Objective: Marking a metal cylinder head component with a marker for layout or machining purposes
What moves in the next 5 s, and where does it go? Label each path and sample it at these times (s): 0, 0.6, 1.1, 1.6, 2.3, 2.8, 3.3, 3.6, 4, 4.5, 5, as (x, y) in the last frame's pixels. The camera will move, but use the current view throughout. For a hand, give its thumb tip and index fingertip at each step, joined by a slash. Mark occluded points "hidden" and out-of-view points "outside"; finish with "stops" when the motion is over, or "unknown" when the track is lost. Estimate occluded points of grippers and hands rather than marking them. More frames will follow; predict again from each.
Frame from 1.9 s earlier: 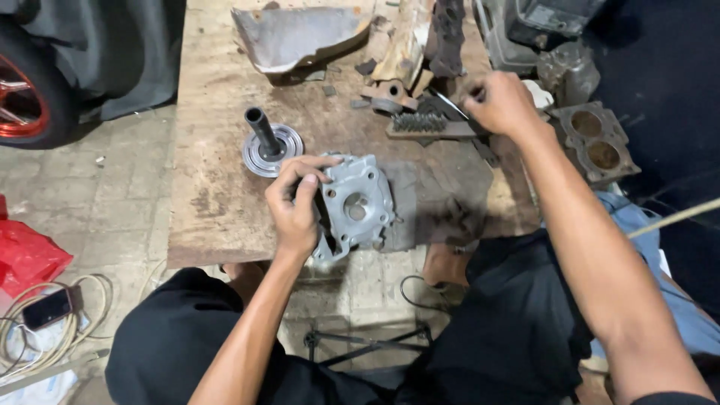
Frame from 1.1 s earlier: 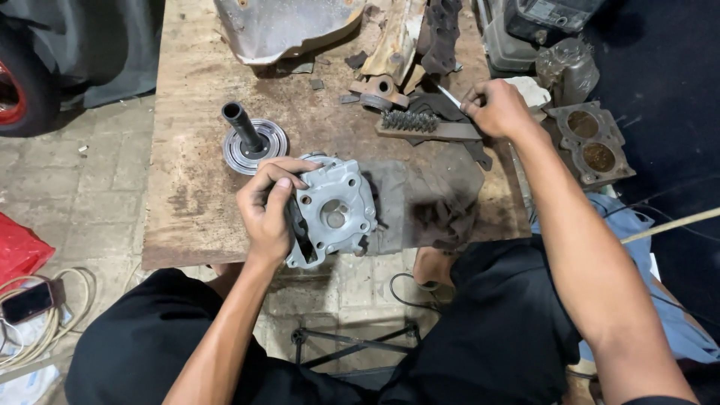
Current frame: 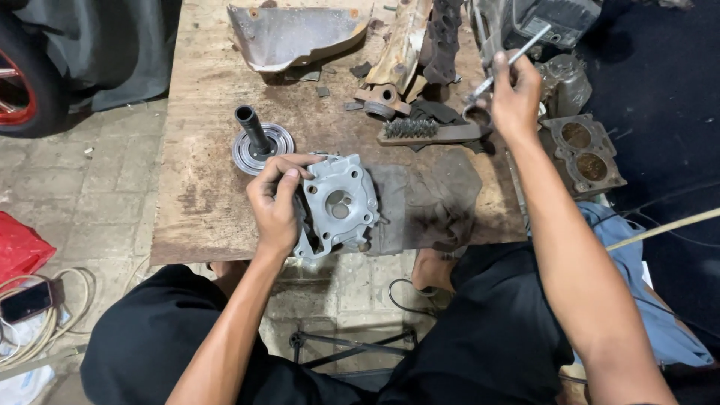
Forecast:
thin gray-handled small brush: (509, 62) (401, 203) (391, 192) (391, 196) (389, 196) (381, 200) (389, 194) (390, 216) (388, 222) (391, 234) (393, 221)
left hand: (296, 168)/(307, 181) (311, 162)/(320, 180) (316, 165)/(323, 186) (316, 163)/(325, 186) (313, 160)/(322, 184) (312, 162)/(320, 186) (306, 156)/(314, 182) (306, 159)/(313, 184) (304, 154)/(312, 180) (299, 153)/(308, 179) (313, 158)/(319, 184)
right hand: (501, 54)/(492, 73) (390, 197)/(381, 208) (377, 187)/(355, 191) (382, 184)/(370, 195) (375, 188)/(355, 193) (367, 195)/(345, 196) (374, 187)/(351, 191) (368, 200)/(372, 217) (376, 201)/(380, 219) (374, 217)/(374, 227) (379, 202)/(381, 219)

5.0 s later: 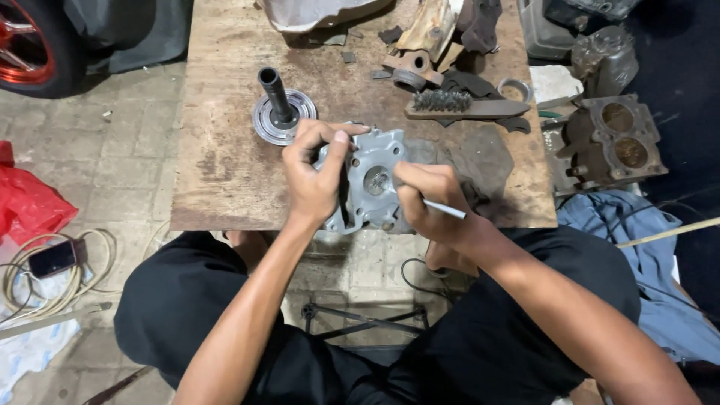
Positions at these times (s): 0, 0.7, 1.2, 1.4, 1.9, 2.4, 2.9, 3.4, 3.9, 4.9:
thin gray-handled small brush: (422, 200) (419, 186) (421, 203) (413, 206) (425, 189) (426, 198) (425, 189) (428, 180) stops
left hand: (343, 128)/(346, 157) (327, 123)/(334, 152) (329, 123)/(338, 150) (327, 122)/(335, 151) (337, 128)/(342, 157) (330, 123)/(338, 151) (338, 125)/(343, 153) stops
right hand: (407, 179)/(408, 197) (393, 178)/(385, 173) (409, 191)/(419, 214) (403, 196)/(418, 223) (420, 157)/(427, 201) (414, 173)/(429, 207) (410, 160)/(422, 203) (408, 160)/(426, 195) (407, 149)/(421, 189) (407, 151)/(416, 194)

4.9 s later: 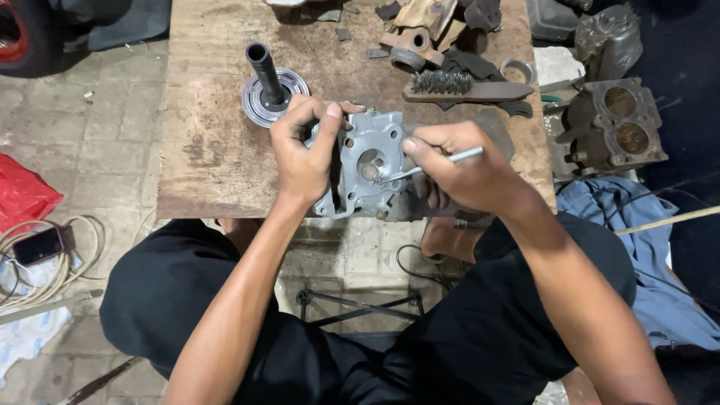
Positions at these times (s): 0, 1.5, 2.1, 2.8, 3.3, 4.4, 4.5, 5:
thin gray-handled small brush: (428, 166) (424, 170) (423, 154) (429, 155) (420, 158) (420, 152) (429, 147) (421, 154)
left hand: (335, 108)/(338, 140) (331, 109)/(338, 141) (317, 109)/(327, 141) (324, 108)/(336, 138) (331, 109)/(338, 141) (323, 106)/(333, 135) stops
right hand: (408, 138)/(417, 184) (408, 144)/(419, 180) (406, 128)/(410, 165) (410, 129)/(418, 161) (402, 129)/(399, 163) (400, 126)/(399, 162) (407, 120)/(406, 159) (397, 130)/(393, 166)

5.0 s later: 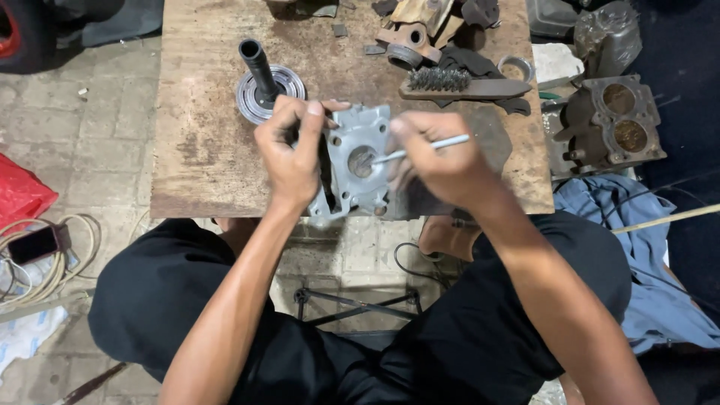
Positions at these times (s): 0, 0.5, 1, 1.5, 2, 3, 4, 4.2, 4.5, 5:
thin gray-handled small brush: (416, 150) (416, 148) (419, 151) (409, 171) (463, 132) (402, 215) (412, 197) (420, 189) (423, 194) (416, 192)
left hand: (318, 101)/(329, 136) (343, 114)/(346, 144) (307, 101)/(322, 134) (305, 98)/(321, 132) (315, 118)/(330, 141) (307, 107)/(322, 139) (317, 99)/(330, 130) (322, 104)/(336, 135) (320, 104)/(332, 137) (326, 103)/(337, 136)
right hand: (392, 125)/(388, 163) (388, 120)/(392, 164) (396, 125)/(402, 165) (386, 137)/(393, 178) (445, 113)/(426, 108) (396, 197)/(399, 213) (404, 180)/(399, 197) (409, 173)/(406, 192) (413, 176)/(411, 196) (402, 171)/(408, 190)

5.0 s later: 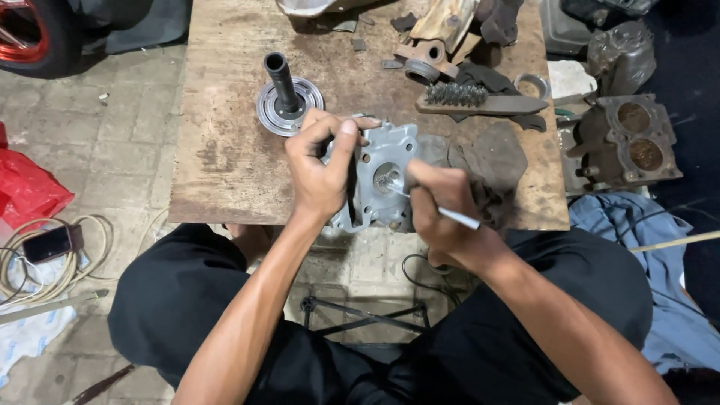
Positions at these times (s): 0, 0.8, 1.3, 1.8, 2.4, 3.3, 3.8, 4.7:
thin gray-handled small brush: (433, 207) (435, 195) (438, 194) (441, 196) (432, 196) (433, 196) (435, 186) (426, 196)
left hand: (348, 118)/(356, 150) (344, 112)/(354, 142) (341, 107)/(349, 137) (351, 114)/(356, 143) (337, 104)/(349, 137) (337, 109)/(348, 141) (346, 115)/(354, 148) (329, 110)/(344, 140)
right hand: (419, 185)/(425, 205) (420, 174)/(431, 194) (425, 177)/(435, 194) (427, 175)/(435, 196) (417, 176)/(428, 195) (415, 176)/(426, 197) (416, 164)/(423, 187) (409, 175)/(415, 194)

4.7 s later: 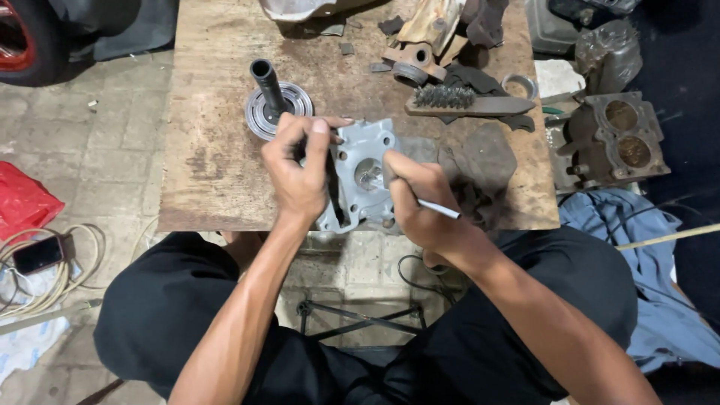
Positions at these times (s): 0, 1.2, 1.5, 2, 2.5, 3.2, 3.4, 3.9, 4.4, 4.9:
gray aluminum cylinder head: (362, 175) (359, 177) (363, 179) (356, 175) (357, 167) (357, 170) (354, 171) (355, 172) (356, 175) (348, 173)
thin gray-handled small brush: (415, 200) (428, 192) (424, 189) (420, 208) (415, 200) (416, 211) (411, 207) (416, 210) (411, 202) (420, 202)
left hand: (316, 117)/(332, 146) (321, 121)/(332, 151) (325, 122)/(336, 152) (317, 111)/(330, 144) (314, 111)/(325, 142) (313, 112)/(328, 142) (309, 110)/(327, 141) (308, 109)/(327, 138) (314, 112)/(332, 141) (303, 105)/(328, 129)
right hand: (398, 180)/(403, 198) (408, 173)/(416, 191) (402, 172)/(414, 190) (401, 188)/(413, 205) (397, 186)/(402, 202) (397, 187)/(396, 210) (391, 192)/(399, 206) (397, 198)/(403, 213) (394, 180)/(396, 202) (405, 181)/(412, 198)

